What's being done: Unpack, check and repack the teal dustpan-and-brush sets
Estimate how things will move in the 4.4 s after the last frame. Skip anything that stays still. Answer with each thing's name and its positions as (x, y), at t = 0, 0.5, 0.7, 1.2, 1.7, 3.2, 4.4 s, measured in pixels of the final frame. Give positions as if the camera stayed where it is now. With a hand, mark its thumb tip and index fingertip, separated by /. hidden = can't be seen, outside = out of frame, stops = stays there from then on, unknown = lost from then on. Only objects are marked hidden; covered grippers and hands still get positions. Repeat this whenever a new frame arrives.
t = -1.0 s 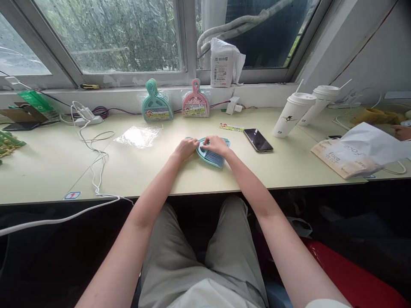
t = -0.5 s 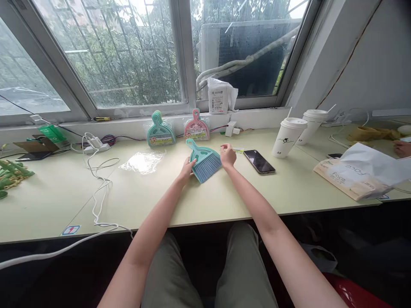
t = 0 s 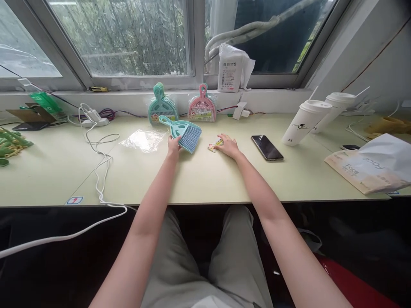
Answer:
teal dustpan-and-brush set: (185, 134) (199, 139) (199, 137) (198, 134) (200, 136) (200, 138) (202, 130)
colorful paper label card: (216, 145) (205, 139) (207, 138) (203, 137) (206, 139) (205, 142) (207, 135)
clear plastic bag: (143, 140) (143, 140) (143, 140) (143, 140) (143, 140) (179, 130) (179, 117)
left hand: (180, 137)/(178, 134) (199, 136)/(198, 136) (197, 135)/(196, 135) (195, 142)/(192, 133) (174, 135)/(167, 128) (181, 140)/(189, 132) (172, 127)/(173, 124)
right hand: (216, 144)/(216, 141) (204, 135)/(204, 130) (198, 143)/(199, 134) (209, 132)/(212, 129) (208, 139)/(210, 134) (207, 141)/(208, 135) (209, 136)/(211, 133)

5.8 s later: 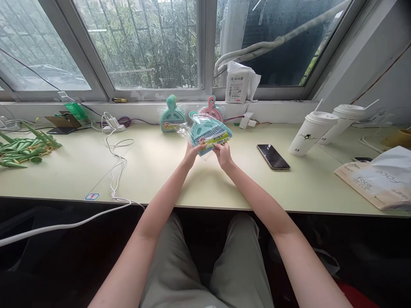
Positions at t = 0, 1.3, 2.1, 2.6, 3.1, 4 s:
clear plastic bag: (200, 130) (211, 132) (206, 130) (201, 133) (200, 134) (209, 133)
left hand: (206, 145)/(200, 133) (208, 151)/(202, 134) (193, 134)/(199, 132) (176, 131)/(192, 128) unknown
right hand: (214, 144)/(217, 139) (227, 134)/(221, 138) (212, 144)/(217, 139) (208, 146)/(212, 140) (207, 145)/(210, 140) (212, 143)/(215, 139)

